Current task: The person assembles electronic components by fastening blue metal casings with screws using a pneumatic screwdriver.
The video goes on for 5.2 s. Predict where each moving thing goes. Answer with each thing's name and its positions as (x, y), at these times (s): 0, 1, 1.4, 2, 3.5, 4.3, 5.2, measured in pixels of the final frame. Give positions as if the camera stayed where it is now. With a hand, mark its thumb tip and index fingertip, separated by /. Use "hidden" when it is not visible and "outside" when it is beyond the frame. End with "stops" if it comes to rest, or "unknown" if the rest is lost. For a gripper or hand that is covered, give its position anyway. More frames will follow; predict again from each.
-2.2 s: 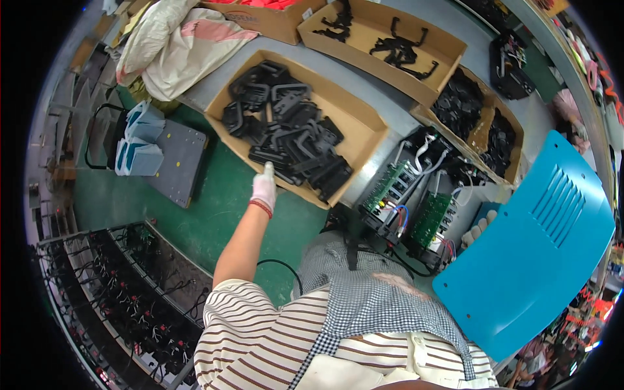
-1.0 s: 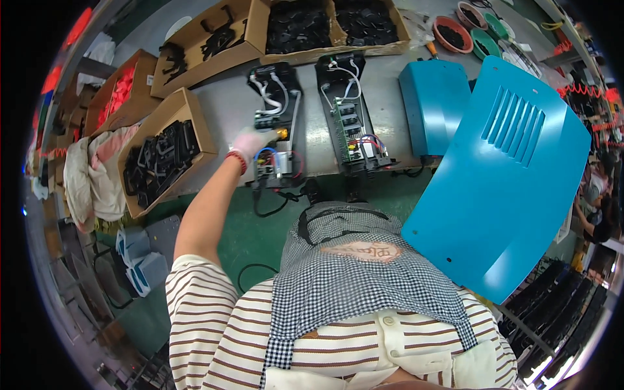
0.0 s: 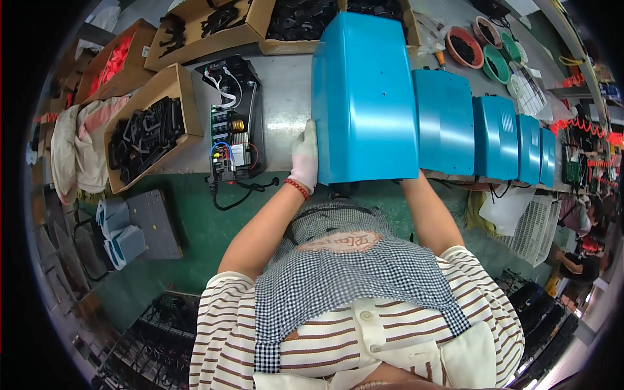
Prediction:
blue vented metal casing: (365, 102) (352, 127) (352, 127) (349, 124) (315, 126) (357, 117) (352, 122)
left hand: (308, 120)/(324, 131) (308, 130)/(309, 134) (336, 116)/(320, 112) (340, 127)/(319, 119) (282, 118)/(286, 114) (309, 107)/(310, 110) (276, 245)/(279, 247)
right hand: (387, 133)/(378, 136) (377, 118)/(363, 129) (377, 121)/(366, 129) (373, 125)/(367, 135) (356, 105)/(353, 113) (380, 118)/(402, 115) (315, 177)/(306, 168)

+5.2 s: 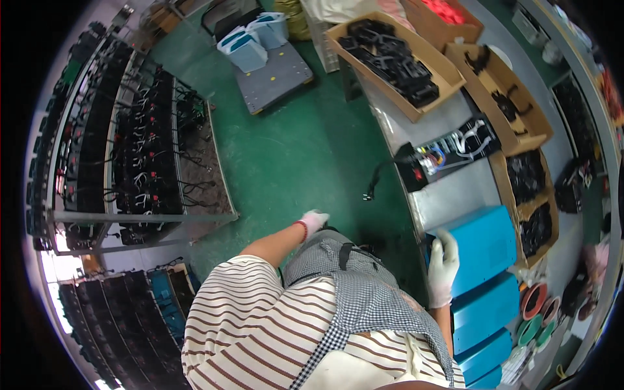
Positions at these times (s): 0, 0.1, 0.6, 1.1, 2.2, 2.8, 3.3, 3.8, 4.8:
left hand: (322, 218)/(317, 220) (339, 214)/(336, 214) (252, 205)/(249, 207) (243, 176)/(244, 180) (214, 90)/(217, 94) (239, 116)/(244, 122) (247, 94)/(253, 99) (242, 83)/(247, 90) (244, 158)/(249, 162)
right hand: (438, 243)/(441, 232) (406, 244)/(406, 236) (306, 178)/(310, 173) (262, 102)/(266, 104) (250, 56)/(255, 60) (248, 46)/(251, 46) (259, 52)/(259, 53) (285, 77)/(287, 79) (252, 83)/(256, 86)

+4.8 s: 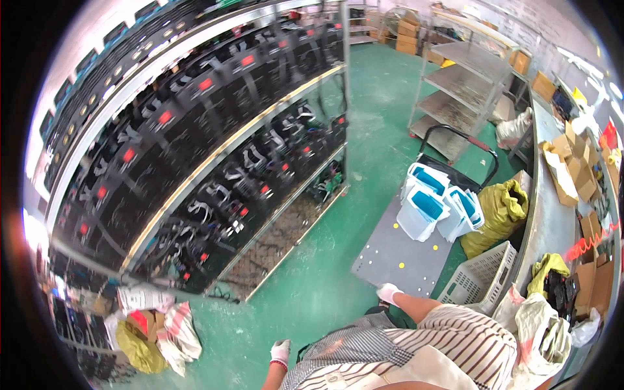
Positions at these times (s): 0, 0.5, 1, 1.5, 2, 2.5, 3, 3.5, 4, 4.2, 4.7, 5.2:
left hand: (288, 339)/(288, 340) outside outside outside unknown
right hand: (378, 292)/(378, 293) (288, 296)/(290, 297) (223, 325)/(225, 319) (210, 389)/(213, 387) outside unknown

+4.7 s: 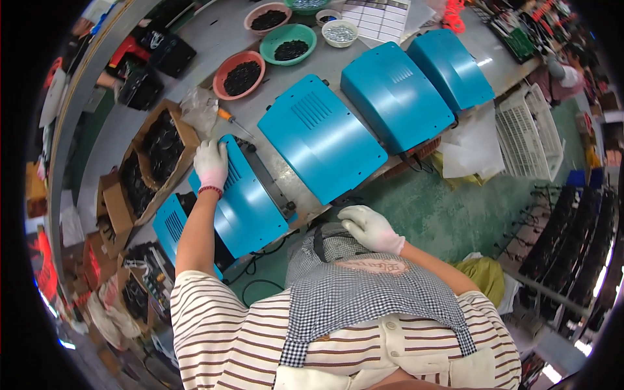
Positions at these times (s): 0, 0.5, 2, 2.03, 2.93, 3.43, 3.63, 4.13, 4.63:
handful of black screws: hidden hidden (295, 53) (295, 53) (302, 50) (368, 110) (414, 148) (509, 172) (484, 161)
left hand: (223, 144)/(215, 143) (236, 144)/(213, 143) (289, 43)/(292, 45) (289, 42)/(292, 44) (300, 39)/(311, 37) (375, 90)/(385, 92) (415, 130)/(424, 133) (506, 158)/(509, 160) (490, 149)/(488, 149)
right hand: (346, 225)/(343, 216) (396, 133)/(396, 117) unknown

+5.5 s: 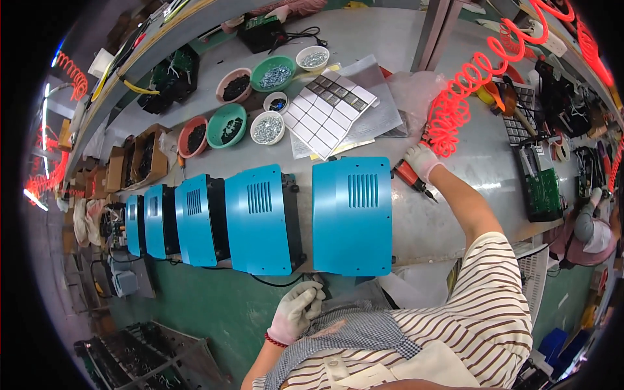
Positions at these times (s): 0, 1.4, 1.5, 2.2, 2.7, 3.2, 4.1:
handful of black screws: (308, 304) (335, 307) (327, 307) (307, 299) (321, 297) (337, 289) hidden
orange pneumatic screwdriver: (410, 175) (412, 374) (407, 366) (365, 368) (375, 339) (391, 323) (345, 309)
left hand: (310, 289)/(320, 284) (349, 299)/(360, 296) (340, 299)/(353, 295) (319, 301)/(328, 295) (333, 298)/(340, 297) (345, 274)/(352, 282) (353, 267)/(359, 268)
right hand: (414, 164)/(407, 156) (400, 334)/(409, 325) (396, 327)/(405, 318) (380, 334)/(380, 323) (379, 334)/(382, 332) (403, 308)/(411, 301) (388, 293)/(397, 277)

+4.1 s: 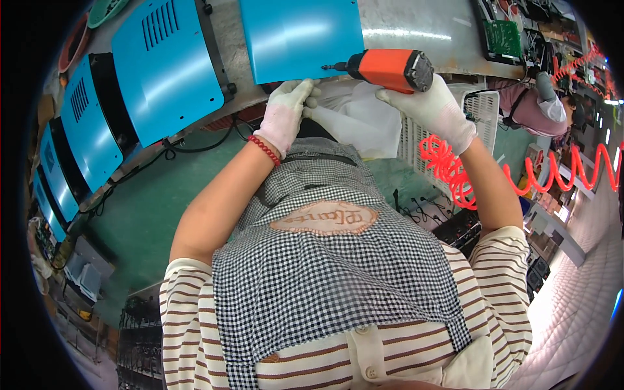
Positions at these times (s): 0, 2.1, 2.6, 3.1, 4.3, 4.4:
orange pneumatic screwdriver: (390, 70) (441, 133) (494, 231) (581, 241) (569, 302) (568, 304)
left hand: (309, 79)/(316, 82) (313, 113)/(327, 108) (338, 87)/(322, 92) (402, 131)/(397, 134) (404, 108)/(405, 117) (406, 110)/(407, 119)
right hand: (382, 92)/(384, 73) (412, 181)/(403, 151) (448, 284)/(463, 252) (567, 269)/(566, 244) (583, 292)/(601, 264) (583, 293)/(601, 265)

